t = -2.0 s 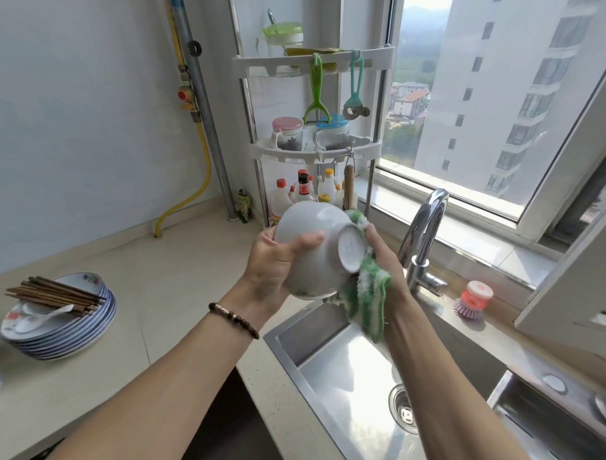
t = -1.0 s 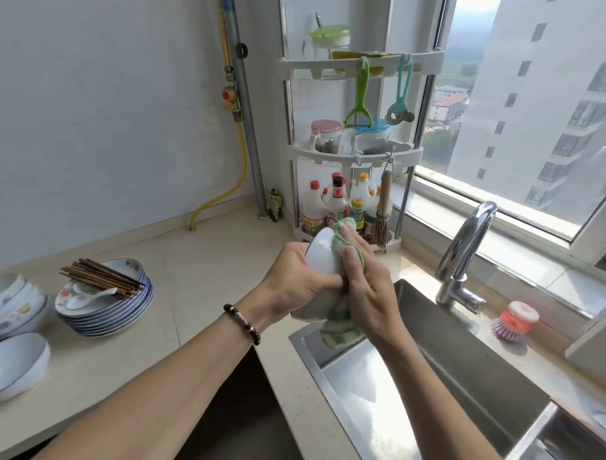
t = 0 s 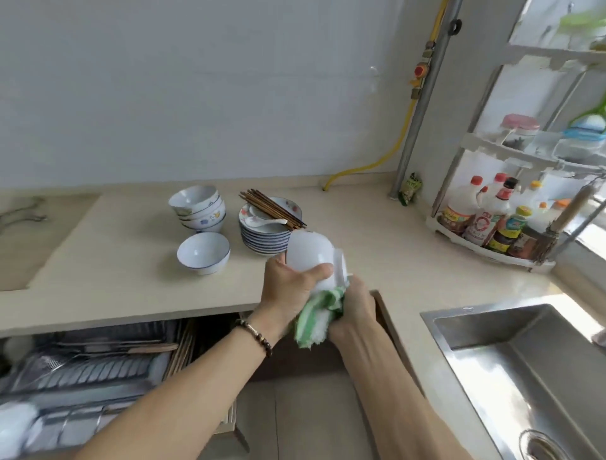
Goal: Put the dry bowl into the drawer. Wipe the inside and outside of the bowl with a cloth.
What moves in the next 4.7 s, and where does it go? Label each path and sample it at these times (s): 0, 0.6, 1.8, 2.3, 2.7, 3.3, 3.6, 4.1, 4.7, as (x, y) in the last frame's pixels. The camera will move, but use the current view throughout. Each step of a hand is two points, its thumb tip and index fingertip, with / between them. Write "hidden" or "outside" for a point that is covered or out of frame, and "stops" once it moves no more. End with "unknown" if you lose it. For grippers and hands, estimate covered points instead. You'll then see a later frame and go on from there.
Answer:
white bowl with blue motif: (312, 260) (141, 325) (21, 421) (19, 428) (24, 414) (32, 393) (32, 393) hidden hidden
green and white striped cloth: (318, 313) (194, 361) (66, 389) (66, 392) (95, 355) (215, 286) (218, 285) (227, 280) (372, 295)
white bowl with red flowers: (204, 253) (204, 253) (204, 253) (204, 253) (204, 253) (204, 253) (203, 255) (214, 241) (356, 246)
left hand: (333, 269)/(319, 256) (156, 341)/(137, 336) (38, 412)/(30, 412) (26, 418)/(19, 421) (48, 355)/(47, 337) (182, 280)/(166, 245) (194, 277)/(183, 245) (198, 265)/(193, 220) (338, 225)/(344, 240)
right hand: (331, 277)/(321, 274) (201, 311)/(199, 328) (72, 360)/(72, 362) (69, 364)/(72, 366) (96, 328)/(104, 329) (206, 254)/(222, 262) (218, 262)/(223, 261) (232, 256)/(233, 253) (381, 266)/(376, 263)

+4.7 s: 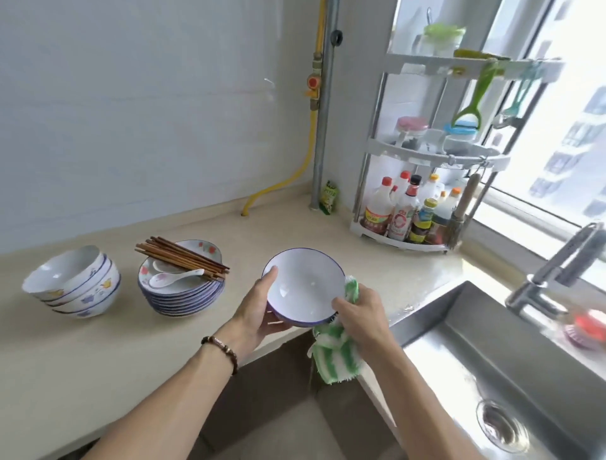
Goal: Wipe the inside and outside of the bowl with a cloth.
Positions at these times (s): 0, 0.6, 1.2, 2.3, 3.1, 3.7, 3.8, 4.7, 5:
green and white striped cloth: (335, 343) (512, 336) (533, 342) (471, 311) (480, 302) (463, 297) (459, 300) (462, 296) (474, 299)
white bowl with red flowers: (304, 286) (464, 279) (490, 293) (482, 298) (482, 293) (480, 291) (466, 296) (481, 289) (491, 289)
left hand: (279, 269)/(289, 281) (480, 260)/(454, 247) (511, 265)/(478, 262) (496, 260)/(467, 278) (485, 253)/(466, 265) (491, 253)/(465, 275) (478, 256)/(460, 279) (482, 270)/(476, 275) (491, 271)/(481, 281)
right hand: (338, 307)/(331, 303) (520, 319)/(512, 312) (547, 298)/(529, 313) (468, 346)/(457, 284) (484, 341)/(451, 317) (455, 345)/(443, 303) (467, 341)/(452, 299) (474, 327)/(455, 292) (458, 347)/(457, 307)

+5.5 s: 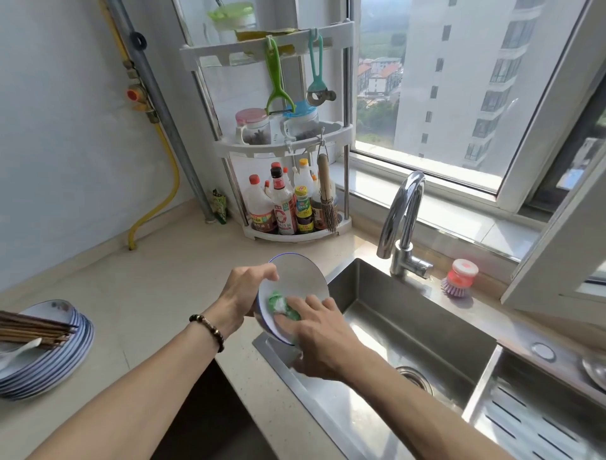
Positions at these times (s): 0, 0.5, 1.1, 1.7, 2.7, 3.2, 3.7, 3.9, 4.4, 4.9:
green and white striped cloth: (281, 305) (291, 302) (294, 289) (297, 287) (276, 289) (282, 298) (280, 280) (287, 272) (303, 267) (297, 273)
white bowl with red flowers: (294, 296) (297, 288) (310, 273) (305, 279) (294, 272) (289, 295) (299, 269) (297, 264) (297, 281) (296, 288)
left hand: (280, 279)/(277, 283) (294, 250)/(297, 272) (293, 263)/(298, 261) (288, 266)/(293, 269) (274, 267)/(274, 254) (276, 275)/(281, 270) (278, 255)/(288, 244) (277, 248)/(284, 244) (284, 254)/(284, 261) (287, 258)/(289, 268)
right hand: (290, 354)/(276, 313) (311, 329)/(295, 318) (271, 337)/(269, 299) (297, 342)/(288, 302) (261, 339)/(260, 311) (298, 339)/(277, 310) (306, 328)/(281, 287) (284, 342)/(276, 281) (326, 330)/(293, 276) (323, 334)/(297, 283)

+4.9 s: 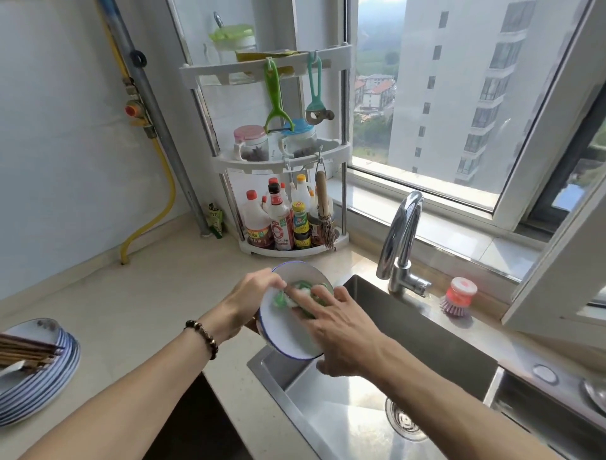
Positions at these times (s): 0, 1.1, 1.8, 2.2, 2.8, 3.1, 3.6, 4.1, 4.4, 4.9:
green and white striped cloth: (294, 292) (337, 304) (329, 275) (324, 268) (322, 267) (322, 267) (324, 257) (319, 248) (296, 251) (319, 268)
white bowl with red flowers: (294, 309) (307, 338) (308, 324) (310, 318) (316, 304) (310, 325) (301, 294) (301, 298) (295, 304) (305, 321)
left hand: (285, 278)/(287, 288) (302, 362)/(290, 353) (326, 337)/(320, 330) (325, 333)/(321, 327) (320, 326)/(317, 304) (329, 340)/(324, 317) (325, 300)/(317, 288) (320, 311)/(317, 297) (319, 322)/(315, 306) (321, 342)/(316, 316)
right hand: (322, 357)/(294, 303) (348, 323)/(340, 278) (327, 281)/(320, 268) (332, 275)/(318, 263) (334, 262)/(316, 273) (322, 256)/(314, 267) (325, 280)/(318, 251) (318, 259)/(311, 248) (305, 261)/(290, 254) (318, 250)/(318, 273)

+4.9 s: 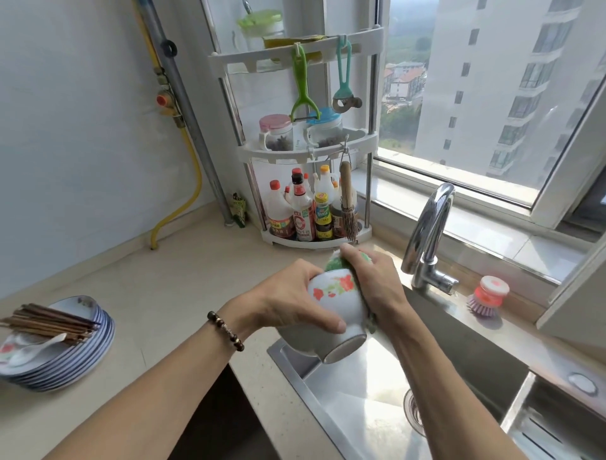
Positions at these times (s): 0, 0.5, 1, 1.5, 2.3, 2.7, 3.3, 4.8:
green and white striped cloth: (343, 261) (345, 243) (337, 235) (332, 235) (323, 234) (327, 232) hidden hidden
white bowl with red flowers: (327, 313) (321, 290) (318, 284) (335, 282) (307, 282) (316, 286) (329, 289) (317, 286)
left hand: (343, 334)/(338, 308) (342, 305)/(334, 291) (336, 297)/(333, 285) (343, 302)/(343, 274) (331, 295)/(332, 277) (335, 305)/(332, 288) (336, 312)/(337, 280) (329, 302)/(331, 271)
right hand: (342, 242)/(341, 266) (344, 265)/(334, 242) (344, 250)/(334, 233) (356, 245)/(329, 256) (322, 267)/(307, 240) (328, 248)/(316, 233) (351, 242)/(330, 249) (345, 235)/(334, 244)

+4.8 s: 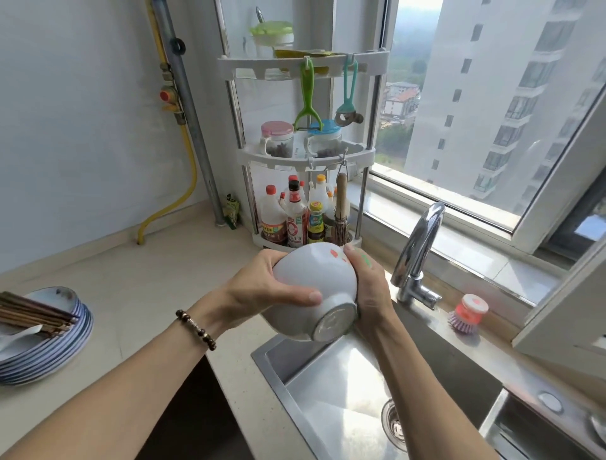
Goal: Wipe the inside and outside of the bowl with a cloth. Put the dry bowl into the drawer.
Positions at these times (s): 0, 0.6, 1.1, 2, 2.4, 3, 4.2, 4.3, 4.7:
green and white striped cloth: hidden (332, 241) (339, 219) (313, 255) (296, 250) (185, 267) outside outside outside
white bowl with red flowers: (312, 291) (307, 279) (314, 269) (303, 312) (275, 301) (155, 316) outside outside outside
left hand: (326, 308)/(327, 277) (327, 289)/(319, 272) (331, 296)/(327, 276) (320, 321)/(316, 297) (295, 297)/(282, 282) (177, 302)/(167, 294) outside outside outside
right hand: (342, 244)/(330, 252) (336, 252)/(329, 233) (339, 242)/(327, 220) (320, 262)/(305, 249) (304, 256)/(294, 241) (190, 275)/(183, 255) outside outside outside

